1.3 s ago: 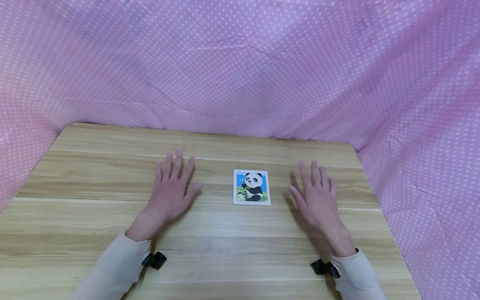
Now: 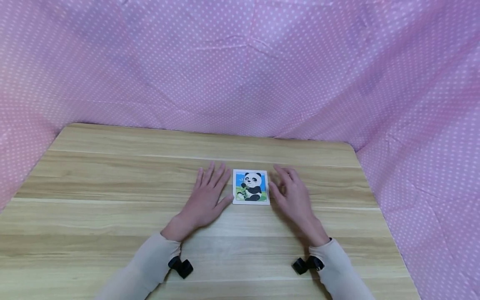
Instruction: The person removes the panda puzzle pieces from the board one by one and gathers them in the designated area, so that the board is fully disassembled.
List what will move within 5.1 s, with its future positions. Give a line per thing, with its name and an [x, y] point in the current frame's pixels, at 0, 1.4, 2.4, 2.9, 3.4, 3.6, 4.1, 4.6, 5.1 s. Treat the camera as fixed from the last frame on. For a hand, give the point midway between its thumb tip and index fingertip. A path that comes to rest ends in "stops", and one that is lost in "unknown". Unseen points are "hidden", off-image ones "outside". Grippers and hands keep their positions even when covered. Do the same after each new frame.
left hand: [229, 183] [246, 194] [227, 183] [229, 185] [231, 184] unknown
right hand: [270, 175] [254, 174] [241, 178] stops

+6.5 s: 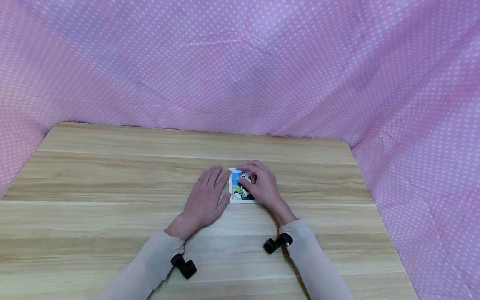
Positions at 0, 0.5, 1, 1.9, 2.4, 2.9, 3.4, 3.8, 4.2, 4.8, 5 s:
blue sky corner puzzle piece: [235, 175] [236, 175] [236, 175] [240, 173] [250, 172] [266, 171] [276, 173] stops
right hand: [235, 174] [235, 175] [236, 176] [241, 173] [251, 173] [267, 172] [277, 173] stops

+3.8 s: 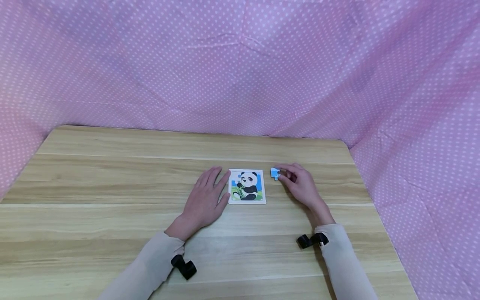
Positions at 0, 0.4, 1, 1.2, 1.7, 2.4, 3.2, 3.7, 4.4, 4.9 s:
right hand: [277, 173] [275, 173] [275, 173] [275, 173] [276, 173] [276, 173] [276, 171] [276, 169] [264, 170] [254, 175]

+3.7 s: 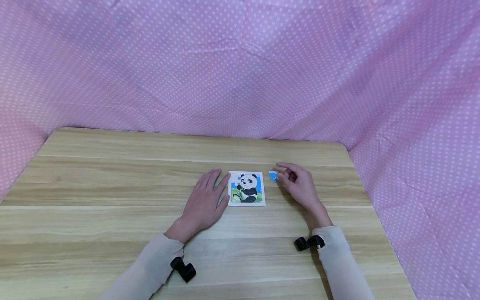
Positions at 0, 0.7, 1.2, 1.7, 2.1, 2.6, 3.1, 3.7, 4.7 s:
right hand: [276, 171] [264, 172] [254, 177] [246, 181] [240, 186] [236, 190] [235, 191] [235, 191] [238, 188]

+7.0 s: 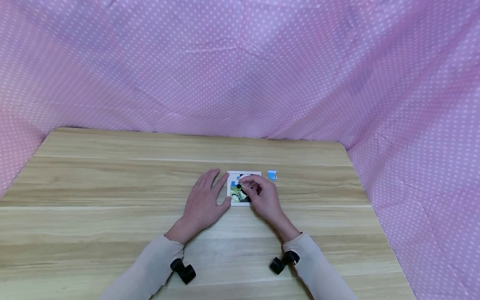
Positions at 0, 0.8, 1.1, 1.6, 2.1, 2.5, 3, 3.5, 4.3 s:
blue-green puzzle piece with black panda paw: [236, 187] [239, 183] [243, 183] [251, 185] [261, 187] [268, 188] [271, 190] stops
right hand: [240, 186] [242, 184] [247, 183] [255, 184] [265, 185] [273, 187] [276, 188] [279, 187] [281, 190]

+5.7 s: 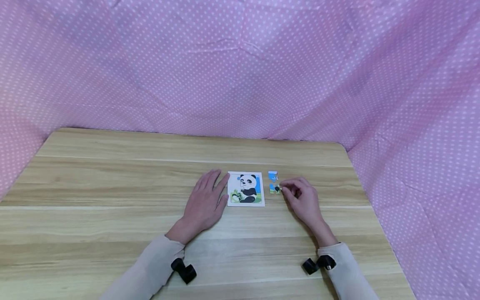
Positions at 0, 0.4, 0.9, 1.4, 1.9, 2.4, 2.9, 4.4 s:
right hand: [282, 188] [282, 187] [281, 185] [275, 186] [266, 188] [252, 190] [242, 191] [236, 194]

